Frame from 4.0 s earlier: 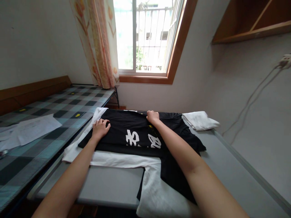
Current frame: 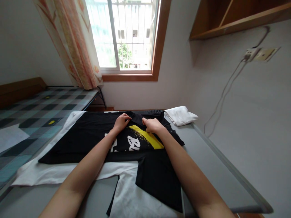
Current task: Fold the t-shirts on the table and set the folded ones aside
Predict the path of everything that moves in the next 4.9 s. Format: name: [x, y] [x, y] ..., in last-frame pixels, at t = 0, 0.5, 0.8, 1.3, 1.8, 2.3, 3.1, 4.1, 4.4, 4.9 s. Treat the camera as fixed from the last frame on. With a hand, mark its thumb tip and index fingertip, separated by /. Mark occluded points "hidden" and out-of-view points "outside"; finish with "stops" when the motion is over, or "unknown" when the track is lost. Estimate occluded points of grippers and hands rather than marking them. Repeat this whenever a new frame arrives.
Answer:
left hand: [129, 120]/[132, 120] [129, 121]/[130, 122] [134, 122]/[137, 119] [136, 123]/[137, 123] [129, 118]/[131, 116] [119, 116]/[120, 112] [93, 117]/[96, 115] [76, 121]/[77, 121] [72, 137]/[77, 137] [66, 138]/[72, 136]
right hand: [148, 129]/[144, 125] [149, 122]/[150, 121] [157, 116]/[155, 113] [144, 121]/[143, 116] [151, 117]/[150, 113] [157, 117]/[155, 112] [157, 115]/[155, 113] [159, 115]/[158, 115] [157, 121]/[155, 119] [136, 126]/[133, 124]

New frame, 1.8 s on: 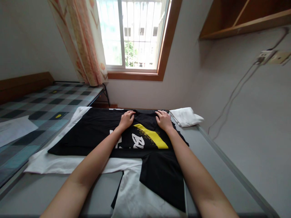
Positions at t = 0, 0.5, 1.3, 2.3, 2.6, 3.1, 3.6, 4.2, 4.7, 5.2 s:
left hand: [134, 116]/[136, 114] [124, 114]/[125, 110] [99, 113]/[102, 112] [83, 116]/[84, 116] [79, 131]/[83, 132] [73, 132]/[79, 130] [79, 125]/[78, 122] [83, 119]/[83, 119] [83, 122]/[79, 123] [84, 116]/[79, 118]
right hand: [156, 117]/[155, 113] [162, 117]/[159, 112] [162, 115]/[160, 113] [164, 115]/[162, 115] [162, 121]/[159, 119] [140, 125]/[138, 123] [141, 133]/[136, 132] stops

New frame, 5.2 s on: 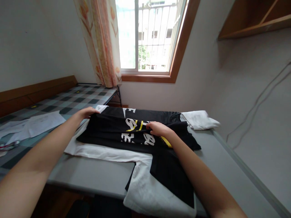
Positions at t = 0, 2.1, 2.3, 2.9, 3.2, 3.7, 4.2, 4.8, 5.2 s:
right hand: [152, 132]/[147, 130] [151, 133]/[148, 130] [152, 131]/[148, 129] [170, 126]/[165, 123] [182, 130]/[179, 127] [183, 132]/[181, 127] [185, 131]/[182, 128] [182, 131]/[180, 130] [184, 130]/[182, 130]

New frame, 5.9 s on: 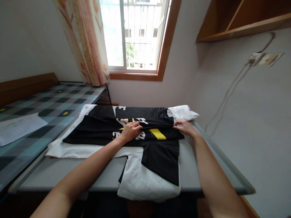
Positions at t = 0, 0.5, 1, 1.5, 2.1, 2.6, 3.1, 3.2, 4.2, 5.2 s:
left hand: [140, 130]/[142, 129] [119, 131]/[121, 130] [81, 132]/[86, 129] [87, 120]/[86, 120] [86, 123]/[81, 125] [86, 128]/[79, 121] unknown
right hand: [172, 126]/[174, 127] [164, 127]/[162, 123] [169, 125]/[166, 124] [167, 128]/[165, 127] stops

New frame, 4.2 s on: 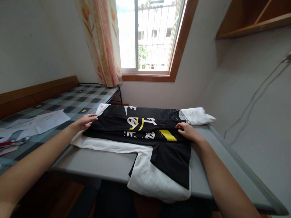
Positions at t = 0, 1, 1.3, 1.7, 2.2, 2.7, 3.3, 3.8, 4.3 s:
right hand: [179, 130]/[175, 129] [180, 131]/[176, 130] [180, 131]/[176, 130] [180, 132]/[176, 130] [182, 131]/[177, 129] [183, 131]/[178, 129] [164, 127]/[163, 119] [163, 127]/[165, 121] [178, 123]/[180, 120]

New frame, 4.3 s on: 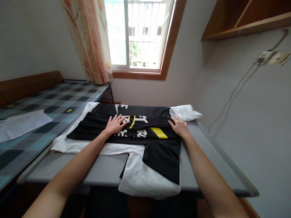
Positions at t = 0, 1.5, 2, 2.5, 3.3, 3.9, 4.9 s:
right hand: [169, 121]/[170, 118] [160, 125]/[161, 119] [160, 125]/[161, 119] [160, 125]/[161, 119] [160, 125]/[161, 120] [171, 119]/[175, 118] [171, 119]/[173, 118]

